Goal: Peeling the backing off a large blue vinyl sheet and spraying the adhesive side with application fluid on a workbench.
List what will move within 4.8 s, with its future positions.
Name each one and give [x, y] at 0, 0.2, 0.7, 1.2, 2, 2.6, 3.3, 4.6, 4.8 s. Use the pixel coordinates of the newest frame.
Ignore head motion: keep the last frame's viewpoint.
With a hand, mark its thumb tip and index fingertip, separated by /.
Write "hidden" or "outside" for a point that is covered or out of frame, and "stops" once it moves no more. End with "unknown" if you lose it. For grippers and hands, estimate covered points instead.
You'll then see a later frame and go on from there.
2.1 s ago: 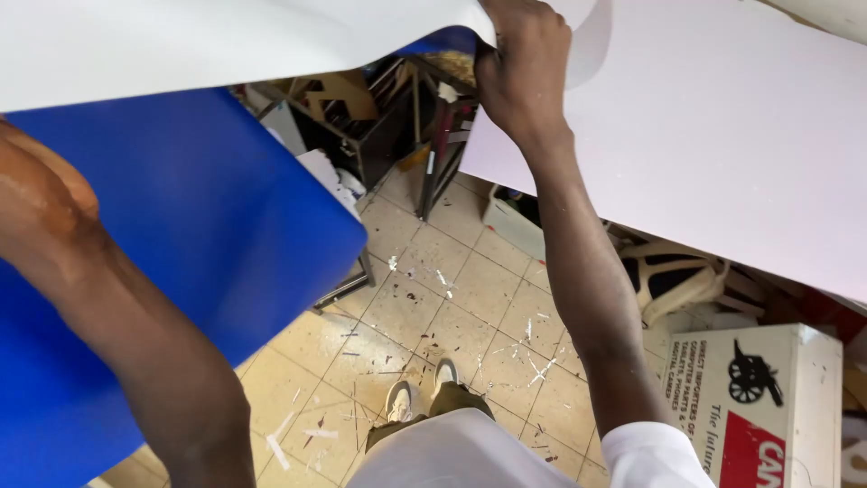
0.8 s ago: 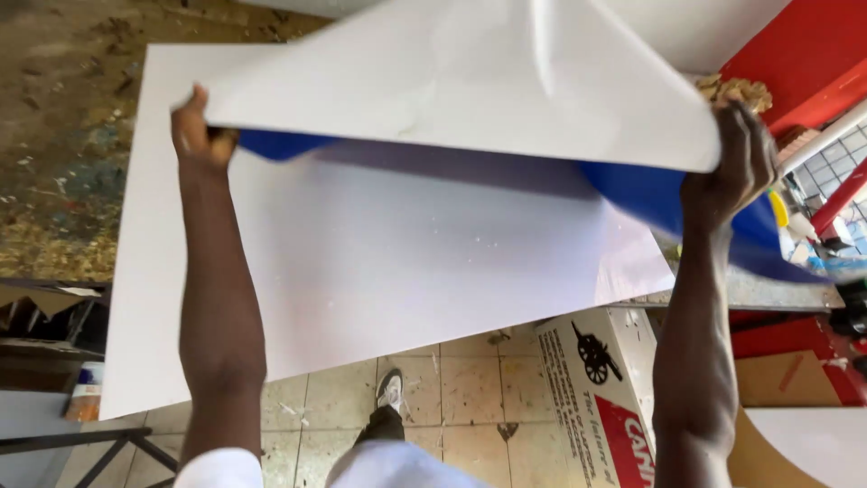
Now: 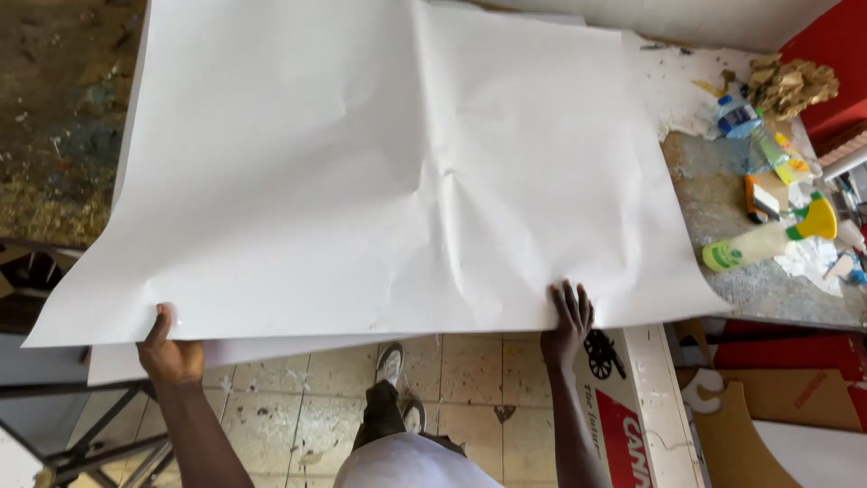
large blue vinyl sheet: [386, 176] [388, 189] [387, 188] [402, 185] [330, 223] [271, 243] [258, 247] [247, 252] [247, 252]
white backing paper: [386, 176] [388, 189] [387, 188] [402, 185] [330, 223] [271, 243] [258, 247] [247, 252] [247, 252]
left hand: [169, 307]/[152, 299] [174, 324]/[170, 315] [161, 330]/[166, 327] [169, 335]/[168, 335] [114, 348]/[108, 338] [98, 361]/[94, 353] stops
right hand: [560, 328]/[553, 286] [558, 316]/[555, 284] [553, 314]/[555, 288] [551, 323]/[554, 283] [141, 362]/[134, 353] [108, 352]/[101, 352] [113, 355]/[107, 356] stops

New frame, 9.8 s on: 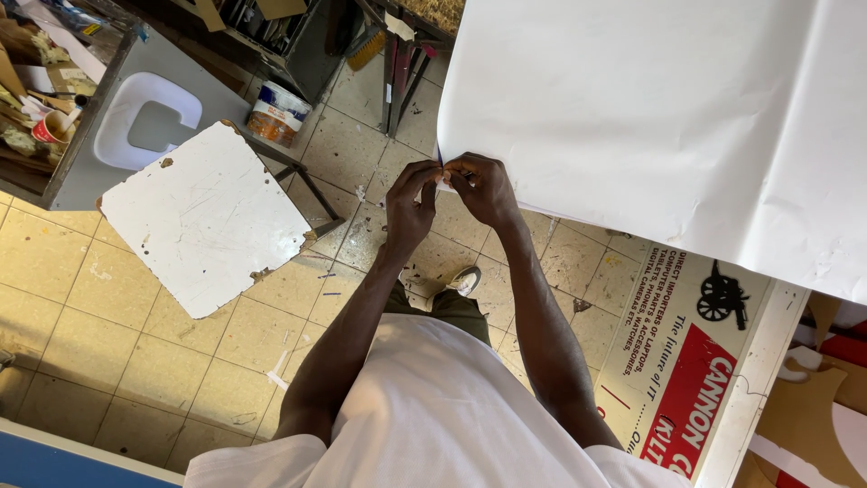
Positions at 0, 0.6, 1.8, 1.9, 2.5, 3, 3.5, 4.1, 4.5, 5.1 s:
large blue vinyl sheet: [650, 122] [651, 121] [659, 112] [658, 110] [442, 160] [461, 142] [446, 151] [437, 159] [444, 160] [454, 155]
white backing paper: [657, 129] [658, 128] [659, 112] [658, 110] [679, 115] [721, 112] [733, 102] [723, 93] [698, 79] [701, 84]
left hand: [432, 176]/[444, 171] [434, 176]/[444, 171] [433, 168]/[440, 160] [432, 167]/[439, 160] [428, 162]/[436, 164] [425, 159]/[434, 162] [414, 170]/[424, 169] [415, 169]/[426, 173] [414, 159]/[429, 181] [426, 155]/[433, 182]
right hand: [449, 173]/[441, 167] [448, 172]/[442, 169] [438, 171]/[435, 175] [438, 171]/[434, 175] [465, 166]/[461, 164] [537, 155]/[530, 154] [520, 155]/[514, 155] [443, 152]/[463, 156] [455, 137]/[473, 169] [492, 115]/[493, 154]

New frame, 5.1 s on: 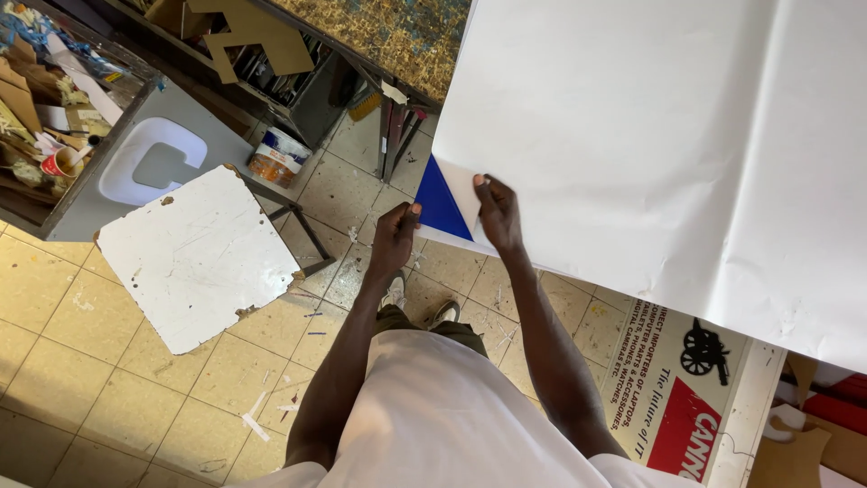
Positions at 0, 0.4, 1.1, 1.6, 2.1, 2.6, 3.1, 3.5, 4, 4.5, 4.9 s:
large blue vinyl sheet: [440, 206] [456, 189] [468, 165] [487, 151] [491, 146] [500, 149] [492, 153] [490, 151] [506, 142] [506, 142] [499, 146]
white backing paper: [657, 156] [686, 163] [718, 173] [734, 176] [742, 174] [747, 178] [745, 183] [740, 186] [751, 174] [734, 155] [744, 133]
left hand: [414, 205]/[420, 230] [415, 208]/[419, 232] [411, 209]/[414, 233] [410, 208]/[411, 233] [407, 209]/[407, 234] [406, 208]/[406, 233] [407, 213]/[411, 238] [396, 209]/[404, 230] [484, 163]/[483, 154] [491, 43]/[470, 2] [552, 12]/outside
right hand: [476, 172]/[476, 206] [561, 160]/[550, 191] [642, 142]/[629, 171] [696, 150]/[680, 176] [722, 158]/[704, 183] [752, 165]/[735, 192] [706, 179]/[695, 200] [691, 182]/[684, 206] [691, 181]/[684, 202] [696, 187]/[712, 162] [606, 22]/[633, 4]

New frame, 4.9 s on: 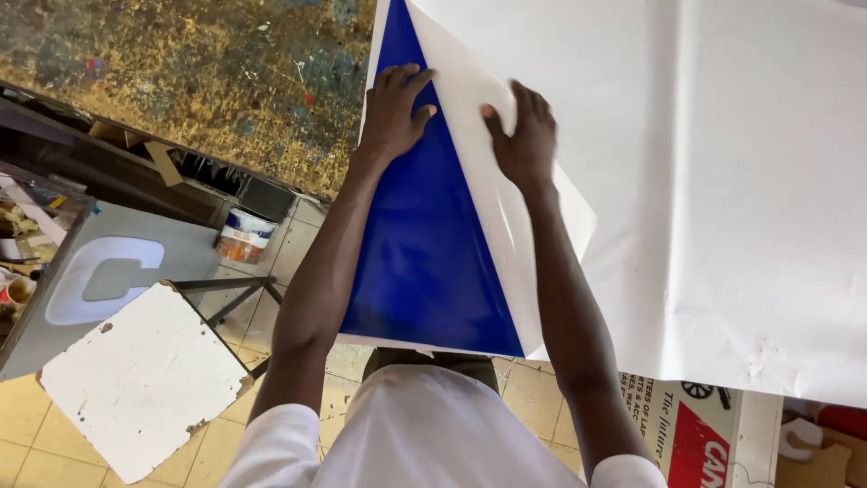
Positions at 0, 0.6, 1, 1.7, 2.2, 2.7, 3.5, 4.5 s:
large blue vinyl sheet: [420, 230] [417, 214] [417, 213] [425, 209] [428, 199] [427, 185] [440, 166] [451, 156]
white backing paper: [650, 197] [659, 175] [665, 176] [676, 178] [672, 176] [678, 177] [698, 185] [718, 200]
left hand: [438, 105]/[432, 74] [410, 72]/[424, 41] [430, 54]/[419, 34] [442, 67]/[412, 45] [439, 65]/[408, 46] [435, 69]/[404, 48] stops
right hand: [489, 110]/[516, 85] [510, 77]/[510, 87] [522, 87]/[518, 100] [549, 86]/[546, 95] [575, 87]/[572, 96] [605, 97]/[602, 106] [665, 132]/[661, 140] [719, 186]/[712, 195]

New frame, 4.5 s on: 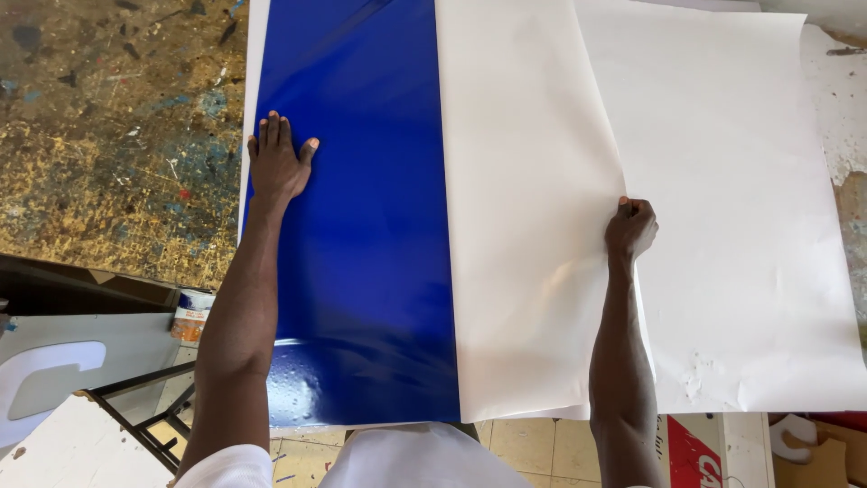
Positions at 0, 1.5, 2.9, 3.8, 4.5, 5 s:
large blue vinyl sheet: [355, 210] [342, 240] [349, 289] [367, 272] [382, 293] [381, 285]
white backing paper: [630, 210] [627, 237] [631, 246] [650, 250] [681, 287] [672, 285]
left hand: [316, 136]/[285, 121] [426, 269]/[429, 245] [434, 271]/[416, 257] [443, 268]/[414, 257] [517, 295]/[502, 271] [477, 286]/[455, 266]
right hand: [626, 197]/[622, 207] [609, 276]/[621, 276] [672, 270]/[678, 278] [737, 296]/[740, 302] [590, 307]/[606, 285] [598, 312]/[614, 282]

